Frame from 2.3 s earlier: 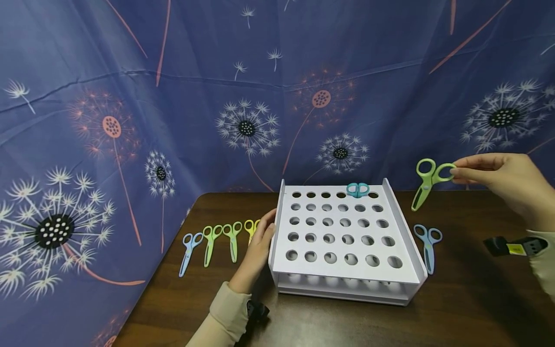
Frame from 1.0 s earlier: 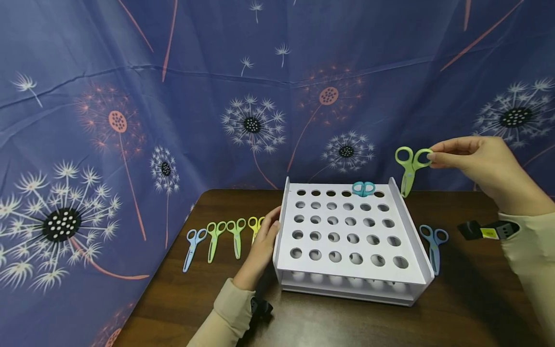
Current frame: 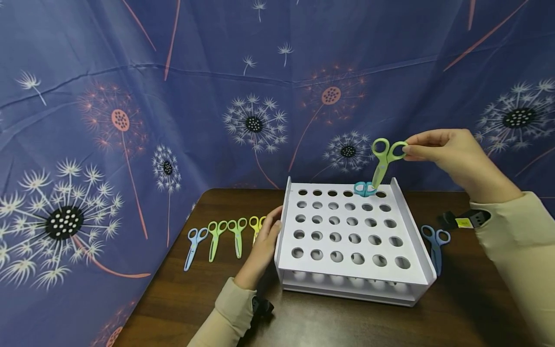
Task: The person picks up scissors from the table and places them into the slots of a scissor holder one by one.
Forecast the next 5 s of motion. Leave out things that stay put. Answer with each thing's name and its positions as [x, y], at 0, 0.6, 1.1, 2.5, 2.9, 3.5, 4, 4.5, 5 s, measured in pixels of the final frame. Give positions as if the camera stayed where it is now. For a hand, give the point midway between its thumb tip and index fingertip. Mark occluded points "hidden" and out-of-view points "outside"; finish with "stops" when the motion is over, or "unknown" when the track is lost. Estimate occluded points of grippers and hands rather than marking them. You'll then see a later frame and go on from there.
light green scissors: [385, 160] [365, 162] [348, 161] [322, 172] [320, 175] [319, 181] [318, 186] stops
right hand: [409, 146] [388, 146] [369, 148] [341, 157] [337, 164] [337, 172] [335, 180] stops

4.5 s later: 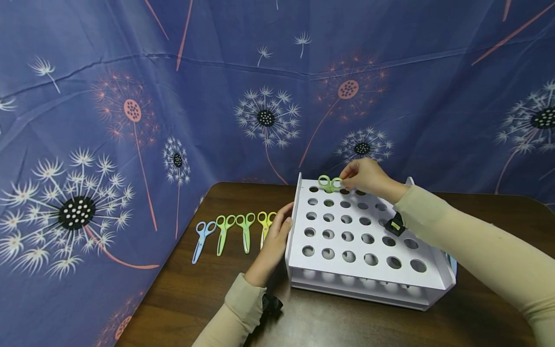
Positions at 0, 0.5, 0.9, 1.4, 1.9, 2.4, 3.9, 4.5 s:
right hand: [348, 182] [352, 181] [364, 179] [374, 176] [388, 172] [413, 174] [454, 194] [467, 202]

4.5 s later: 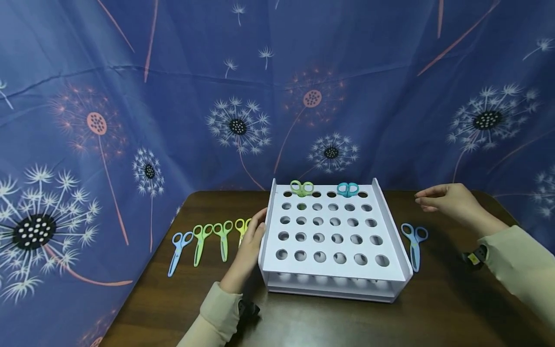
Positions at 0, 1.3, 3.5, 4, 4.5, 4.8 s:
light blue scissors: [415, 244] [415, 244] hidden hidden [423, 236] [427, 231]
right hand: [424, 199] [434, 215] unknown

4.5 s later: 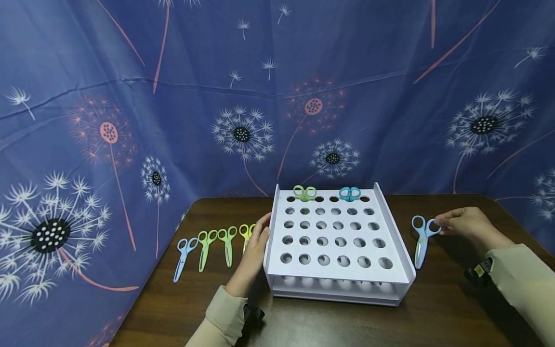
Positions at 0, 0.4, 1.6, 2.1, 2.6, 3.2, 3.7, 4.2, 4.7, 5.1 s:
light blue scissors: [424, 237] [427, 232] [434, 214] [432, 205] [429, 193] [422, 183] [407, 178] [392, 173] [376, 174] [367, 180]
right hand: [445, 226] [449, 217] [455, 198] [457, 188] [455, 177] [447, 166] [434, 160] [418, 156] [401, 156] [390, 163]

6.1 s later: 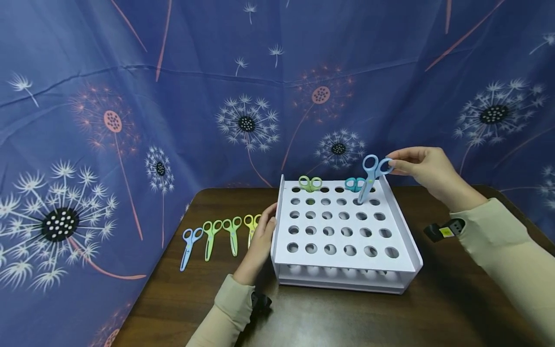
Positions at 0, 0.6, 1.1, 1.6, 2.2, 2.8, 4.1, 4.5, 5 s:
light blue scissors: [372, 176] [369, 181] [366, 185] [364, 191] [360, 196] stops
right hand: [393, 159] [391, 166] [386, 171] [382, 178] [377, 186] [375, 189] [371, 191] [376, 187] [390, 182]

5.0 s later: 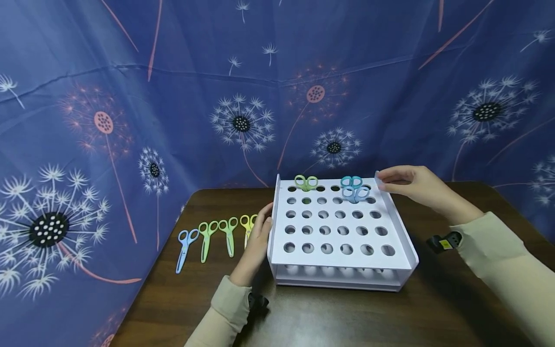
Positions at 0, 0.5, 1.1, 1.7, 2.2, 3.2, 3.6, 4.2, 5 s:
left hand: [278, 210] [278, 210] [278, 210] [278, 210] [279, 210] [276, 211] [277, 211] [271, 213] [250, 218]
right hand: [385, 181] [394, 188] [398, 195] [401, 200] [401, 206] stops

